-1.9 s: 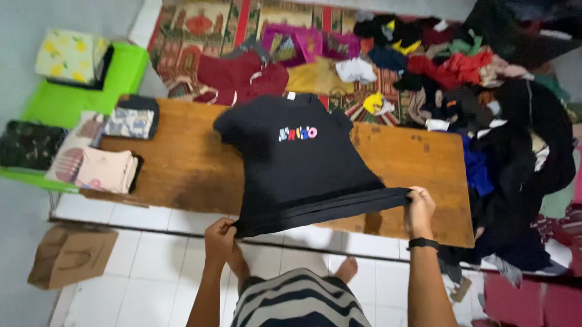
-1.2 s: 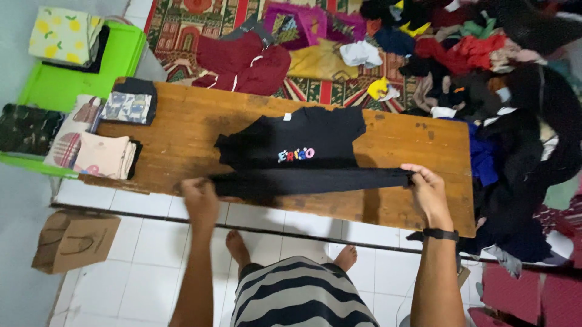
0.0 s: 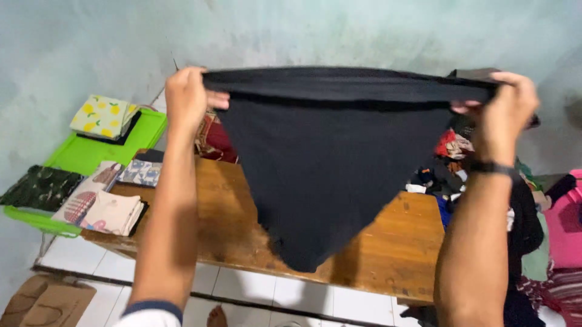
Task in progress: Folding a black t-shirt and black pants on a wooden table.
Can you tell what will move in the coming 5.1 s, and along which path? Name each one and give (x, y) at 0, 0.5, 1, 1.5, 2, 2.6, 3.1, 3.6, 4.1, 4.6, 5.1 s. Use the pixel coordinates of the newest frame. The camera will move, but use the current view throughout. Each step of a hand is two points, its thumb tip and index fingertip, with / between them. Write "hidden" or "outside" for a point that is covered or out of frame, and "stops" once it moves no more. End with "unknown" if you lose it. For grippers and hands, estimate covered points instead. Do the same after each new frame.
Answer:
black t-shirt with colorful logo: (327, 154) (318, 130) (314, 234) (342, 258) (382, 269) (373, 236) (343, 266) (309, 252) (299, 259) (316, 256) (316, 256)
left hand: (196, 69)/(212, 72) (198, 90)/(208, 93) (268, 289)/(268, 291) outside outside (306, 302)/(316, 296) (238, 308)/(243, 316) (215, 284)/(213, 295) (211, 288)/(204, 294) (280, 246)/(275, 232) (284, 210)/(277, 196)
right hand: (509, 81)/(497, 75) (468, 111)/(463, 109) (430, 257)/(427, 254) (466, 285)/(466, 278) (524, 239)/(522, 231) (392, 106)/(395, 106) (288, 196)/(291, 191) (376, 299)/(395, 301) (378, 323)/outside (305, 262)/(308, 249) (360, 221)/(370, 209)

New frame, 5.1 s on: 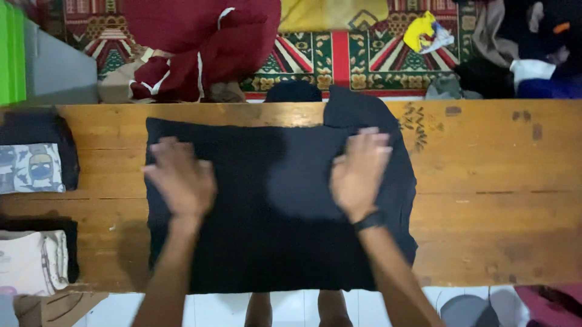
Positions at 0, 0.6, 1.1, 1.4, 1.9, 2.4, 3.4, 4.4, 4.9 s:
black t-shirt with colorful logo: (280, 204) (280, 204) (280, 204) (280, 204) (280, 204) (280, 204) (280, 204) (251, 201) (257, 192)
left hand: (208, 165)/(184, 142) (196, 154)/(174, 132) (190, 147)/(167, 130) (192, 144)/(166, 126) (197, 160)/(160, 139) (152, 194)/(137, 169) (196, 258)/(185, 229) (229, 248)/(215, 221) (265, 250)/(259, 227)
right hand: (339, 161)/(355, 136) (324, 166)/(329, 144) (300, 187)/(299, 162) (389, 143)/(414, 123) (381, 158)/(402, 138) (330, 209)/(347, 189) (204, 262)/(198, 237) (274, 237)/(276, 211) (274, 263)/(271, 241)

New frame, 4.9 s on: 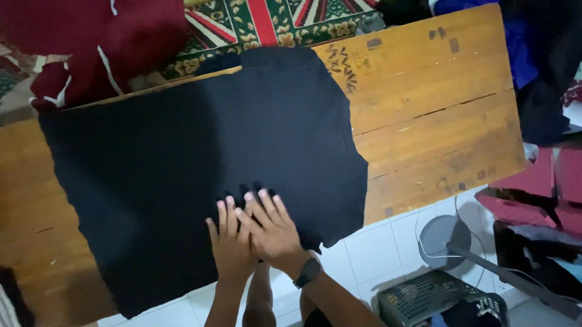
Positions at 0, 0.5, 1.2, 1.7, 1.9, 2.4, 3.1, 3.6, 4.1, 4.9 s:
black t-shirt with colorful logo: (214, 173) (214, 173) (243, 195) (243, 194) (236, 179) (230, 174) (229, 171) (232, 167) (259, 169) (259, 169)
left hand: (242, 225)/(227, 204) (129, 290)/(97, 296) outside (135, 321)/(130, 317) (112, 266)/(90, 265) (102, 250)/(104, 252) (101, 242)/(96, 244) (106, 251)/(96, 253) (238, 226)/(223, 203) (260, 211)/(232, 190)
right hand: (251, 230)/(240, 209) (371, 210)/(376, 203) (372, 259)/(370, 253) (416, 217)/(401, 205) (383, 148)/(373, 141) (338, 161)/(357, 154) (350, 149)/(360, 145) (365, 166)/(372, 164) (262, 233)/(255, 210) (319, 179)/(326, 152)

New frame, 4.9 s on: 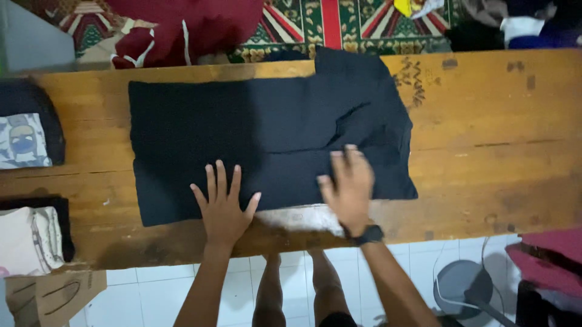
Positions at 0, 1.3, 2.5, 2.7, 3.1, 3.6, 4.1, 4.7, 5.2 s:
black t-shirt with colorful logo: (273, 144) (273, 144) (221, 177) (220, 177) (244, 176) (244, 176) (241, 172) (248, 168) (247, 168)
left hand: (259, 194)/(238, 167) (247, 217)/(226, 187) (129, 210)/(126, 181) (126, 209)/(122, 180) (239, 216)/(230, 188) (227, 189)/(212, 169) (314, 178)/(318, 150) (327, 188)/(311, 185) (318, 205)/(318, 191)
right hand: (324, 178)/(338, 153) (307, 214)/(324, 184) (363, 205)/(369, 204) (367, 210)/(376, 203) (303, 218)/(302, 199) (362, 179)/(377, 153) (356, 164)/(361, 159) (345, 176)/(359, 159) (368, 191)/(364, 181)

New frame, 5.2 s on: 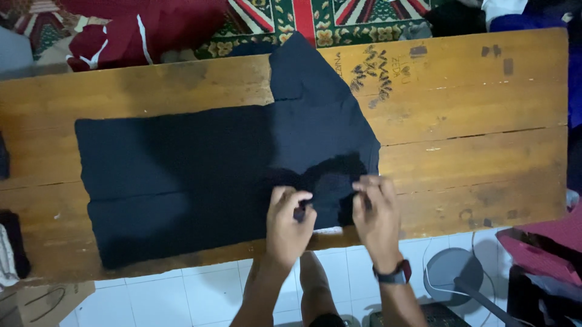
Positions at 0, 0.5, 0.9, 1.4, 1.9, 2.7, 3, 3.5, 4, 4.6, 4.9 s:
left hand: (311, 209)/(310, 195) (309, 217)/(304, 217) (307, 216)/(306, 202) (311, 214)/(309, 199) (317, 210)/(317, 191) (321, 217)/(312, 185) (316, 210)/(308, 182) (315, 208)/(308, 179) (255, 225)/(239, 198) (100, 210)/(92, 196) (106, 132)/(100, 103)
right hand: (361, 194)/(356, 184) (358, 224)/(356, 213) (363, 197)/(362, 194) (355, 204)/(373, 181) (340, 211)/(352, 189) (309, 215)/(310, 194) (372, 200)/(385, 177) (352, 191)/(366, 165) (312, 196)/(313, 173) (306, 185)/(313, 166) (327, 89)/(337, 66)

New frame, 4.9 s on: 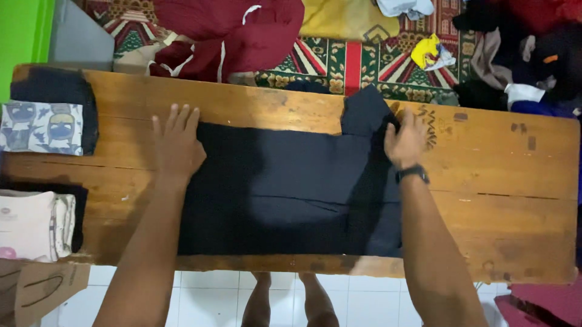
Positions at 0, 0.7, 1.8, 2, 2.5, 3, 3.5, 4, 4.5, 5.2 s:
black t-shirt with colorful logo: (296, 191) (305, 184) (304, 209) (313, 210) (313, 210) (313, 210) (313, 210) (313, 210) (304, 203) (299, 204)
left hand: (193, 135)/(195, 109) (164, 149)/(159, 148) (167, 220)/(152, 215) (192, 198)/(173, 181) (260, 202)/(246, 173) (217, 189)/(196, 157) (227, 201)/(214, 167) (366, 213)/(363, 191) (355, 210)/(353, 200) (361, 198)/(360, 184)
right hand: (390, 126)/(403, 107) (447, 154)/(460, 151) (422, 228)/(430, 216) (430, 174)/(450, 166) (387, 192)/(390, 174) (349, 204)/(369, 178) (358, 204)/(380, 180) (391, 221)/(408, 205) (398, 222)/(407, 222) (386, 204)/(386, 190)

